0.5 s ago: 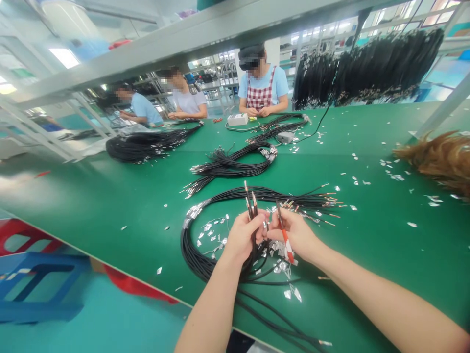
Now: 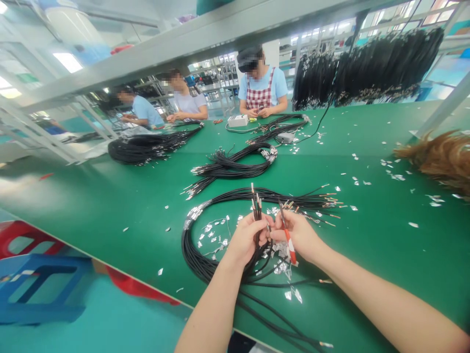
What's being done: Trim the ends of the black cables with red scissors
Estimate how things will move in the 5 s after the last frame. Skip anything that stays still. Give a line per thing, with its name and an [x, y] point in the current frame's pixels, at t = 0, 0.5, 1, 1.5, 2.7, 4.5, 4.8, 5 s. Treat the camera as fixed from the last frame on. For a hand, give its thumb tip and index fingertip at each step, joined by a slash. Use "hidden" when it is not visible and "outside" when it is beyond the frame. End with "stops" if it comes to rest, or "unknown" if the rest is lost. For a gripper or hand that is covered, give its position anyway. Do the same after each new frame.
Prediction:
red-handled scissors: [289, 240] [310, 239] [301, 260] [298, 257] [294, 229] [289, 232] [306, 212] [305, 216]
bunch of black cables: [257, 218] [265, 223] [258, 223] [256, 222] [255, 221] hidden [256, 223] [257, 220]
left hand: [269, 221]/[270, 222] [275, 227]/[277, 231] [267, 220]/[268, 222] [265, 219]/[265, 221] [270, 223]/[271, 231] unknown
right hand: [268, 233]/[280, 227] [289, 226]/[289, 232] [274, 246]/[290, 259] [273, 246]/[288, 254] [276, 228]/[284, 218] [282, 232]/[292, 230] [298, 212]/[305, 214] [296, 213]/[297, 209]

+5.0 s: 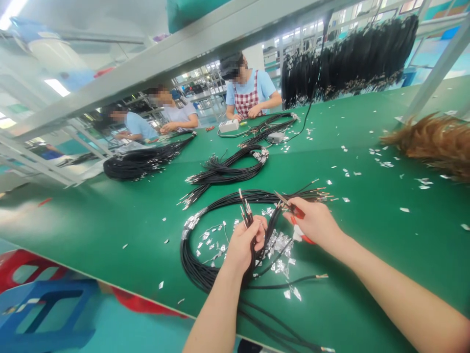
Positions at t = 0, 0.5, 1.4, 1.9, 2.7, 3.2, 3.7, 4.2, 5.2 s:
red-handled scissors: [297, 213] [281, 222] [282, 231] [284, 232] [288, 229] [293, 229] [282, 238] [274, 240] [287, 225]
bunch of black cables: [248, 223] [255, 225] [263, 230] [262, 229] [258, 227] [263, 231] [251, 226] [241, 223] [255, 232]
left hand: [261, 220]/[263, 229] [267, 224]/[267, 234] [281, 240]/[273, 229] [278, 231]/[272, 232] [272, 227]/[272, 230] [278, 231]/[277, 234] [263, 222]/[262, 221] [256, 219]/[255, 226] [273, 237]/[272, 243]
right hand: [287, 212]/[288, 207] [279, 227]/[272, 227] [282, 228]/[280, 227] [278, 230]/[282, 223] [276, 222]/[281, 217] [280, 223]/[288, 219] [266, 231]/[275, 225] [260, 237]/[272, 234] [279, 232]/[277, 242]

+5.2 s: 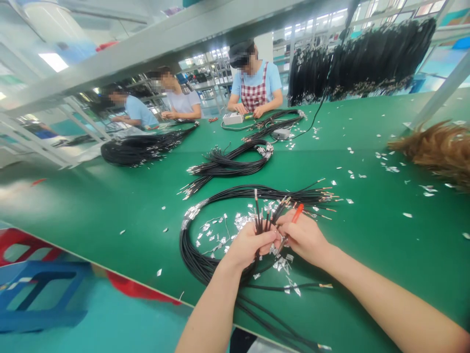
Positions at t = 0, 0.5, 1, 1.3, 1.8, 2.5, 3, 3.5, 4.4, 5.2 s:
red-handled scissors: [292, 222] [304, 230] [302, 235] [302, 233] [298, 225] [288, 225] [285, 226] [292, 227] [299, 222] [296, 224]
left hand: [278, 233]/[277, 238] [279, 228]/[274, 228] [277, 224]/[272, 225] [277, 224]/[273, 226] [275, 220]/[269, 225] [281, 225]/[276, 227] [281, 232]/[280, 230] [280, 232]/[278, 229] [283, 228]/[278, 227] [276, 220]/[273, 219]
right hand: [284, 229]/[282, 238] [291, 225]/[294, 219] [296, 229]/[302, 229] [297, 230]/[304, 231] [300, 221]/[300, 224] [283, 221]/[277, 219] [293, 229]/[283, 234] [289, 222]/[286, 223] [278, 213]/[287, 210] [292, 225]/[298, 222]

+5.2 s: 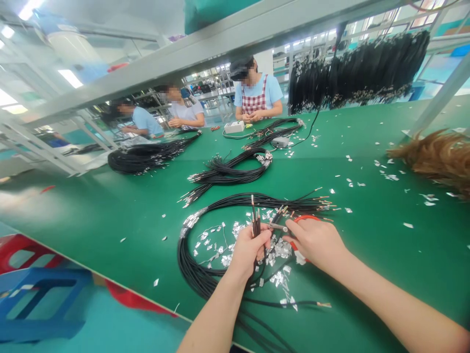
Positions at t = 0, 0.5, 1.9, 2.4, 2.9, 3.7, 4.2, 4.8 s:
red-handled scissors: [293, 233] [292, 237] [285, 230] [288, 235] [288, 238] [288, 238] [295, 231] [292, 223]
left hand: [272, 229]/[270, 229] [269, 229]/[267, 228] [262, 223]/[264, 230] [263, 224]/[264, 230] [262, 227]/[261, 228] [264, 229]/[264, 232] [268, 231]/[268, 235] [275, 230]/[272, 232]
right hand: [289, 234]/[295, 231] [285, 234]/[292, 235] [279, 228]/[286, 228] [279, 233]/[287, 233] [280, 235]/[289, 237] [279, 235]/[290, 238] [275, 233]/[278, 224] [275, 220]/[285, 214]

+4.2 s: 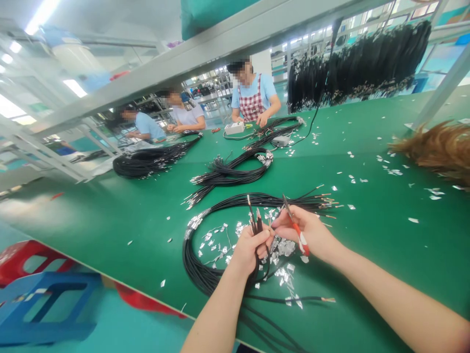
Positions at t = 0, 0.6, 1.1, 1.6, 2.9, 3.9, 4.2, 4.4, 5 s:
red-handled scissors: [297, 229] [294, 221] [292, 225] [294, 229] [294, 236] [291, 236] [296, 239] [297, 226] [302, 218]
left hand: [270, 231]/[271, 234] [277, 229]/[274, 231] [278, 230]/[270, 230] [276, 229]/[277, 230] [269, 228]/[265, 228] [265, 227]/[261, 227] [267, 224]/[263, 225] [272, 229]/[267, 229] [279, 227]/[277, 229]
right hand: [277, 232]/[280, 223] [277, 219]/[287, 213] [276, 222]/[284, 218] [281, 221]/[285, 221] [284, 234]/[293, 231] [294, 233]/[291, 234] [284, 229]/[290, 232] [278, 223]/[280, 216] [286, 213]/[294, 211]

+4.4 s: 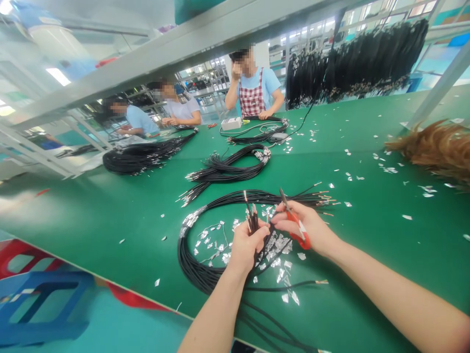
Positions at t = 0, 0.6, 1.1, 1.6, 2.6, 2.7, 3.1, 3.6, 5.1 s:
red-handled scissors: [295, 224] [300, 216] [292, 222] [288, 222] [290, 210] [292, 212] [288, 215] [284, 215] [296, 234]
left hand: [269, 226]/[265, 227] [277, 225]/[274, 227] [276, 224]/[273, 226] [274, 225]/[269, 228] [261, 214]/[266, 217] [270, 216]/[268, 215] [278, 223]/[277, 229] [274, 221]/[267, 222] [271, 225]/[266, 225]
right hand: [276, 221]/[278, 214] [284, 211]/[292, 208] [277, 217]/[282, 213] [274, 219]/[281, 213] [274, 206]/[283, 202] [276, 205]/[284, 200] [271, 213]/[279, 206] [270, 213]/[276, 208] [281, 239]/[292, 235]

